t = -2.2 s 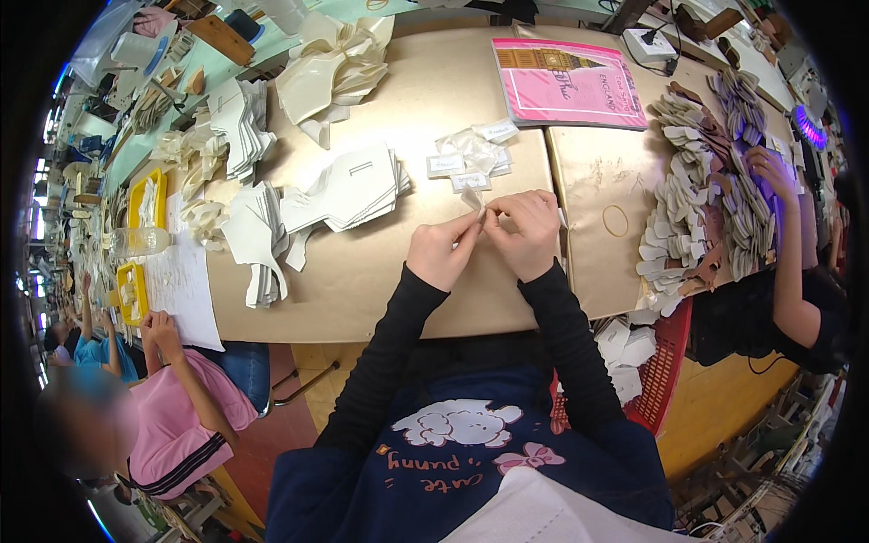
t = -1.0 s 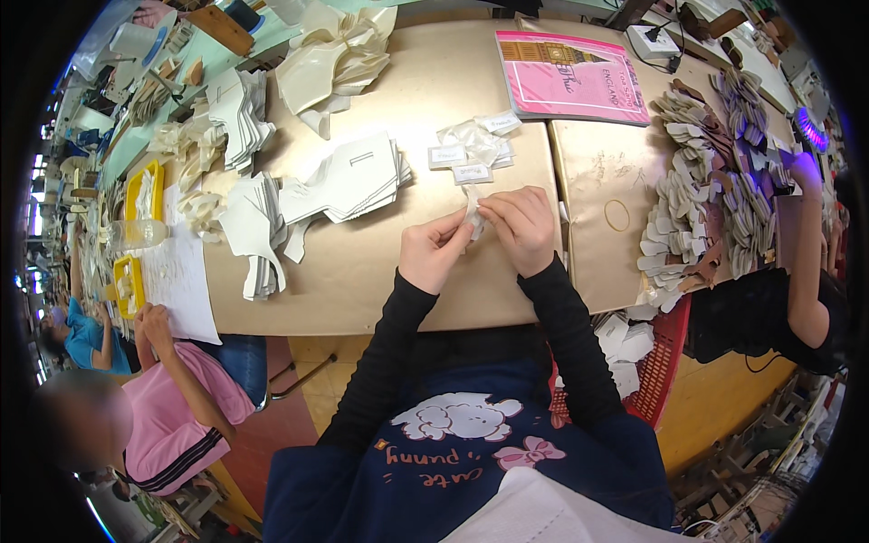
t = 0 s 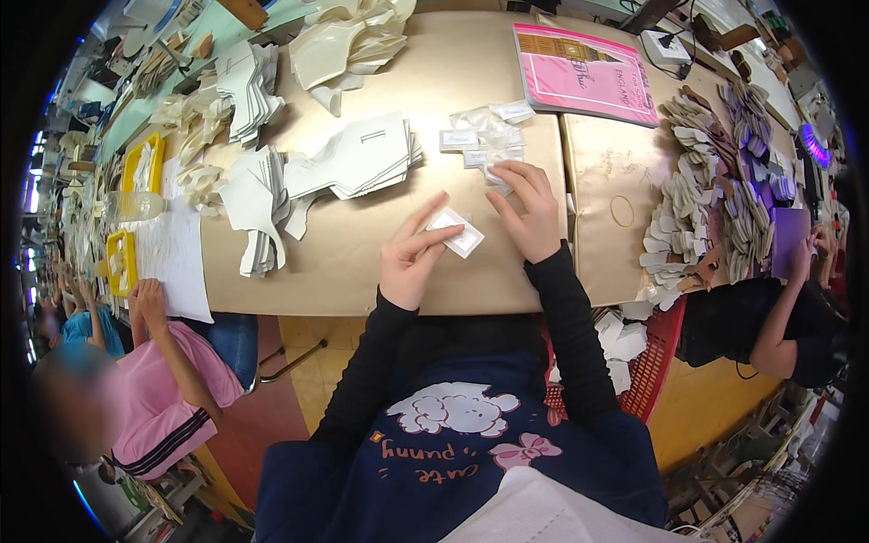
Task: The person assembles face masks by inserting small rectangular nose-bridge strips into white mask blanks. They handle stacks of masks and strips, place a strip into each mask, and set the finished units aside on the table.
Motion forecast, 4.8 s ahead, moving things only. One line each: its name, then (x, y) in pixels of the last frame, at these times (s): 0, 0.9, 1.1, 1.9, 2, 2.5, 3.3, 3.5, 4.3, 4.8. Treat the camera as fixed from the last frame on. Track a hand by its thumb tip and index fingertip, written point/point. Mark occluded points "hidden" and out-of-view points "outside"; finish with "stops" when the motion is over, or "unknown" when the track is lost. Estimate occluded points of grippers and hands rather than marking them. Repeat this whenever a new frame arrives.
small white printed label: (456, 232) (474, 266) (464, 264) stops
white cut blank with slot: (364, 149) (364, 149) (364, 149) (364, 149) (364, 149) (367, 193) (456, 276) stops
left hand: (445, 242)/(457, 225) (456, 270)/(448, 243) (453, 278)/(451, 258) (371, 192)/(348, 163) (362, 162)/(331, 138) (356, 213)/(336, 199) (445, 267)/(437, 263) stops
right hand: (494, 194)/(496, 172) (496, 271)/(501, 260) (495, 288)/(499, 262) (545, 261)/(547, 238) (540, 256)/(544, 235) (495, 268)/(504, 240) (489, 275)/(492, 268) stops

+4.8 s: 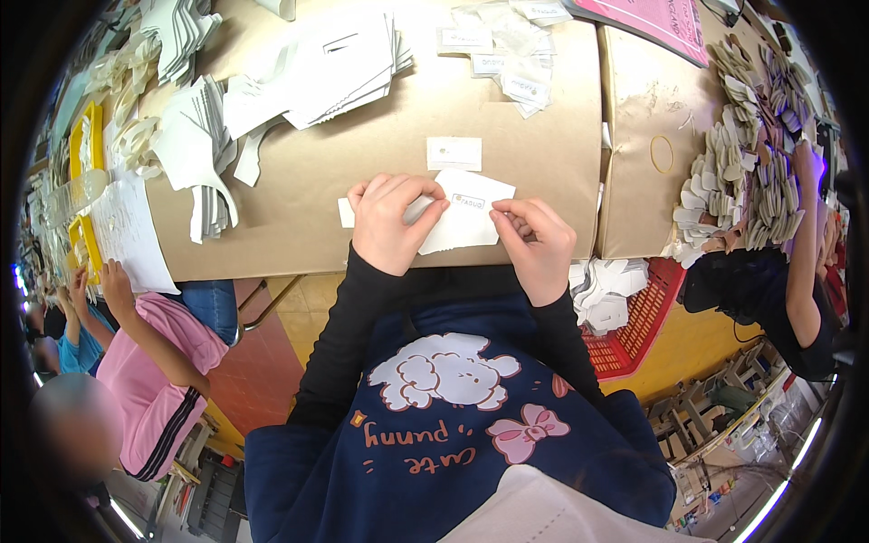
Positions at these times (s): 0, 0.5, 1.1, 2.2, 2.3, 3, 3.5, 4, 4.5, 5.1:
small white printed label: (468, 201) (468, 201) (468, 201) (468, 221) (468, 222) (652, 184) stops
white cut blank with slot: (456, 214) (456, 214) (458, 215) (455, 231) (456, 232) (632, 184) stops
white cut blank with slot: (331, 58) (331, 58) (331, 58) (331, 58) (331, 58) (334, 63) (440, 184) (446, 182) (449, 187) (449, 188)
left hand: (440, 204)/(434, 199) (441, 204)/(438, 195) (441, 203)/(440, 191) (441, 219)/(420, 199) (443, 219)/(422, 197) (328, 80)/(295, 66) (419, 185)/(412, 179) (427, 179)/(421, 174) stops
right hand: (497, 213)/(500, 206) (498, 213)/(500, 206) (495, 214)/(495, 200) (489, 226)/(495, 194) (491, 226)/(496, 194) (645, 208)/(663, 192) (486, 185)/(499, 144) (492, 174)/(489, 161) (495, 180)/(491, 164) (495, 182)/(491, 166)

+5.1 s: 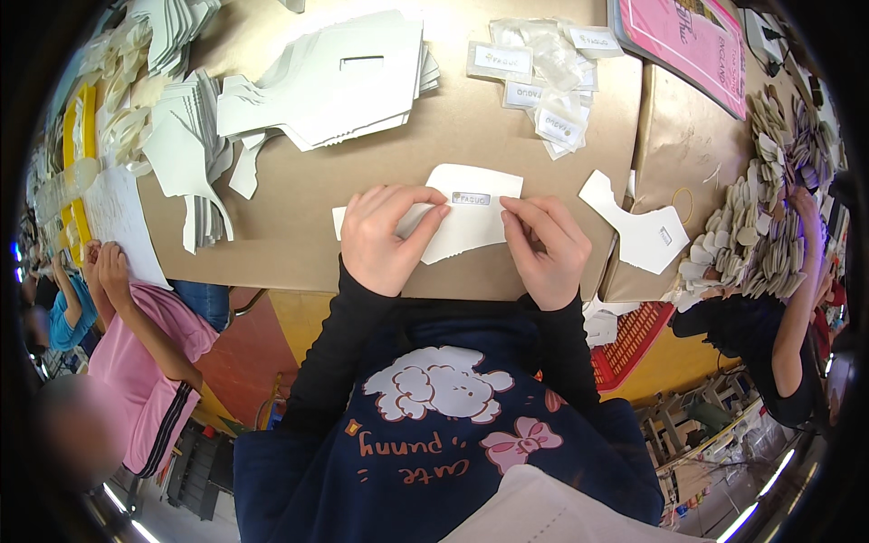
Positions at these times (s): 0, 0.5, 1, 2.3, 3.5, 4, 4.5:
right hand: (510, 216)/(508, 200) (510, 214)/(506, 200) (509, 213)/(505, 196) (502, 216)/(484, 195) (489, 213)/(475, 198) (491, 217)/(468, 197) (484, 212)/(478, 201)

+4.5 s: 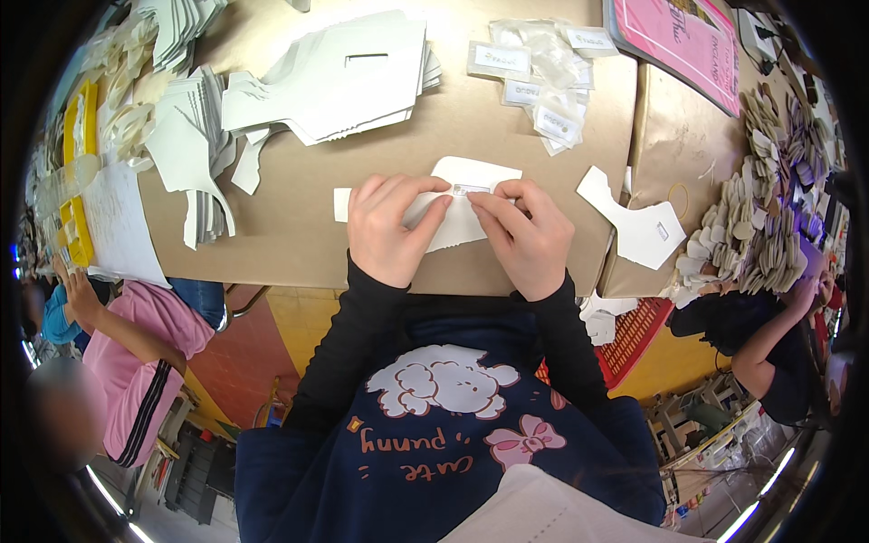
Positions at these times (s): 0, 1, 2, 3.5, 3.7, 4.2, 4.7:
small white printed label: (470, 190) (470, 190) (470, 190) (472, 189) (471, 185) (482, 259) (491, 271)
white cut blank with slot: (459, 208) (459, 207) (459, 205) (456, 201) (456, 194) (463, 261) (469, 272)
left hand: (443, 199)/(440, 190) (437, 196)/(422, 173) (440, 196)/(422, 169) (439, 180)/(423, 156) (439, 180)/(425, 159) (437, 239)/(416, 211) (444, 244)/(441, 215)
right hand: (483, 209)/(478, 197) (492, 206)/(490, 189) (490, 217)/(485, 202) (477, 231)/(503, 190) (507, 223)/(533, 189) (517, 259)/(528, 204) (515, 274)/(527, 243)

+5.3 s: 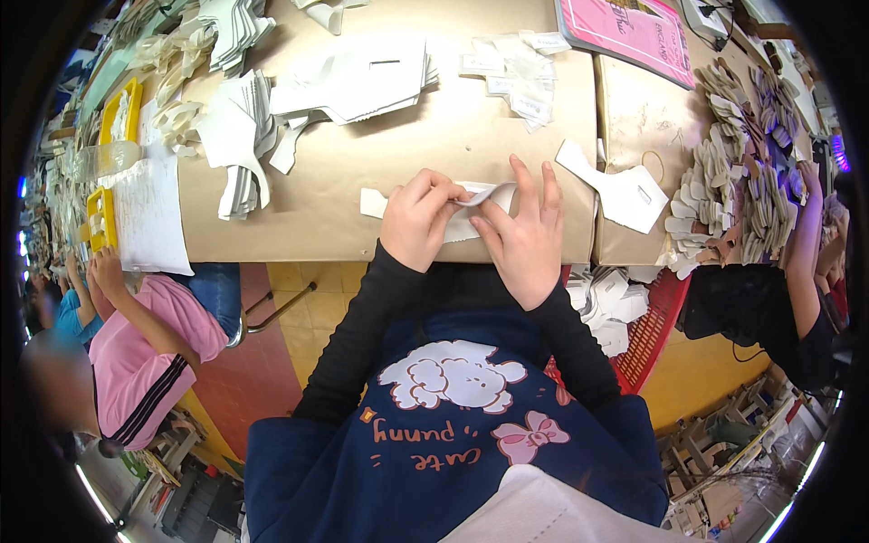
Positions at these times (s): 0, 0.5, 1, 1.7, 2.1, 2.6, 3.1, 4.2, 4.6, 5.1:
white cut blank with slot: (462, 220) (461, 220) (468, 245) (469, 218) stops
left hand: (456, 205)/(460, 196) (457, 222)/(462, 195) (442, 242)/(455, 227) (452, 212)/(444, 181) (448, 200)/(441, 172) (447, 209)/(442, 203) stops
right hand: (482, 219)/(483, 201) (476, 231)/(482, 200) (481, 264)/(478, 227) (506, 221)/(512, 228) (504, 215)/(512, 227) (502, 215)/(513, 229) (502, 217)/(514, 230) (501, 214)/(513, 229) (499, 213)/(517, 232) (502, 221)/(492, 205)

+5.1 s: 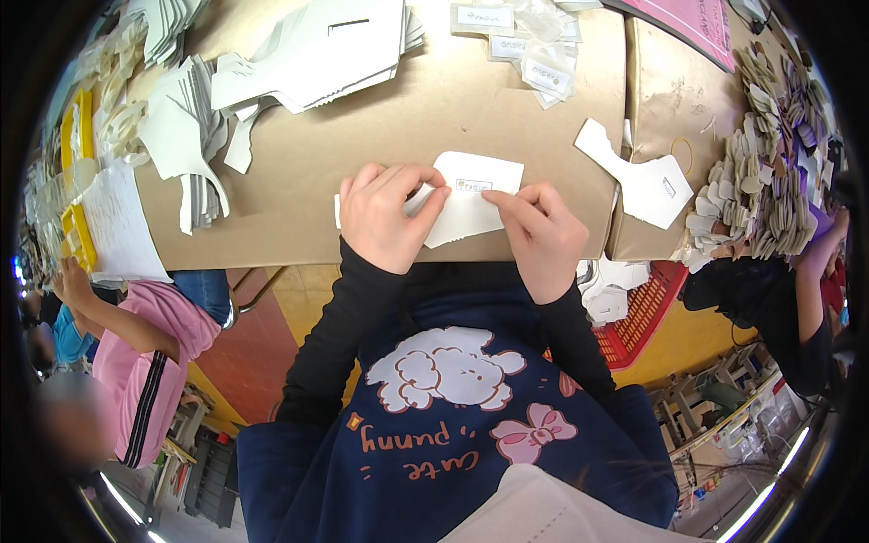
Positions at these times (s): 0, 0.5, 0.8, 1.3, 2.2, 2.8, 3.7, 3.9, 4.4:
small white printed label: (474, 185) (474, 185) (474, 185) (475, 186) (666, 199) stops
bunch of labels on translucent backing: (547, 73) (547, 73) (547, 73) (547, 73) (547, 73) (544, 81) (492, 200) (507, 203) (412, 141)
white cut blank with slot: (463, 201) (462, 201) (461, 201) (461, 197) (650, 199) stops
white cut blank with slot: (334, 48) (334, 48) (334, 48) (334, 48) (338, 44) (372, 178) (356, 189) stops
small white printed label: hidden hidden hidden hidden hidden hidden (491, 202) (512, 213) (478, 206)
left hand: (442, 192)/(434, 186) (445, 193)/(427, 165) (452, 191)/(434, 155) (454, 193)/(449, 159) (324, 62)/(284, 36) (343, 180)/(323, 159) (470, 193)/(473, 175) (465, 198)/(473, 187) (374, 139)/(387, 130)
right hand: (505, 208)/(494, 192) (510, 217)/(485, 196) (511, 227)/(483, 201) (532, 196)/(538, 168) (689, 209)/(706, 200) (548, 92)/(554, 72) (513, 192)/(519, 164) (506, 215)/(506, 215) (496, 210)/(507, 199)

